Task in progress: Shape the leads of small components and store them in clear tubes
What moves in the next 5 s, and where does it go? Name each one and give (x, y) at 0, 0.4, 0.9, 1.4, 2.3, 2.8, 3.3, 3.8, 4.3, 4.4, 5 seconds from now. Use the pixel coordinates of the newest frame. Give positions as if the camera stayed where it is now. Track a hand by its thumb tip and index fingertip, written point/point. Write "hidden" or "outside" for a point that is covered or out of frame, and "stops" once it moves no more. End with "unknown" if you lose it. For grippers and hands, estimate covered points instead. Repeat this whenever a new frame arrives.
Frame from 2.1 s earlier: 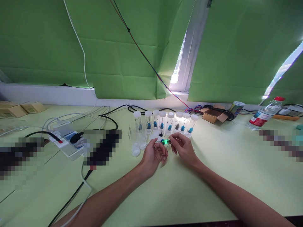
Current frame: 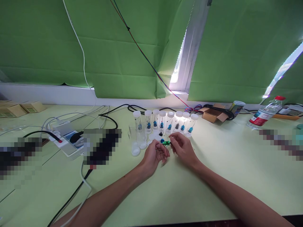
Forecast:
right hand: (171, 138)/(170, 140) (173, 135)/(170, 141) (168, 141)/(169, 143) (170, 137)/(174, 149) (170, 137)/(173, 147) (169, 139)/(170, 143) (171, 136)/(174, 148) (169, 139)/(170, 143) (171, 137)/(173, 147) (171, 137)/(172, 145) (170, 138)/(171, 143)

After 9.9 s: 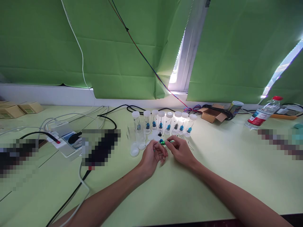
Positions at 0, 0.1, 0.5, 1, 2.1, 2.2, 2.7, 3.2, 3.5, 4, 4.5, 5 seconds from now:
right hand: (166, 142)/(167, 146) (166, 141)/(169, 148) (168, 138)/(171, 151) (168, 139)/(170, 151) (168, 139)/(170, 152) (168, 138)/(170, 152) (168, 138)/(171, 152) (167, 139)/(171, 151) (168, 139)/(171, 149) (168, 138)/(170, 152) (168, 139)/(172, 149) (168, 139)/(170, 145)

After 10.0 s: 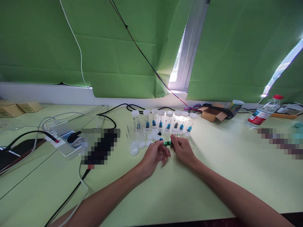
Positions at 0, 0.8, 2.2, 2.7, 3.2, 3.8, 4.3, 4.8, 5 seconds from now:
right hand: (171, 135)/(176, 150) (169, 137)/(176, 148) (170, 137)/(176, 150) (169, 139)/(168, 144) (171, 136)/(174, 149) (168, 139)/(174, 148) (171, 136)/(173, 148) (169, 139)/(173, 147) (169, 138)/(176, 147)

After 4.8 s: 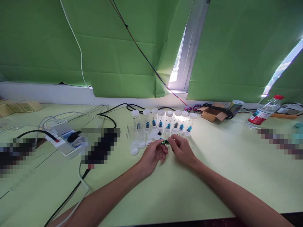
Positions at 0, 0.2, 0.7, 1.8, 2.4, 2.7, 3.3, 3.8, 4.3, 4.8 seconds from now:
green metallic lead-shaping tool: (165, 142) (165, 143) (165, 141) (167, 138) (164, 140) (164, 144) (169, 148) (167, 151) (168, 146) (169, 146)
small component with thin wire leads: hidden hidden hidden (162, 136) (164, 137) (164, 140) (169, 140) stops
left hand: (164, 140)/(164, 148) (164, 140)/(164, 149) (164, 138)/(165, 149) (160, 134)/(166, 145) (164, 137)/(163, 141) (165, 137)/(165, 142) (173, 149)/(172, 155) (172, 150)/(173, 155) (165, 146)/(168, 144) (164, 144)/(169, 141)
right hand: (169, 139)/(173, 147) (169, 137)/(176, 147) (169, 139)/(172, 147) (170, 135)/(173, 144) (167, 140)/(169, 148) (166, 141)/(167, 150) (171, 134)/(169, 141) (170, 135)/(173, 145) stops

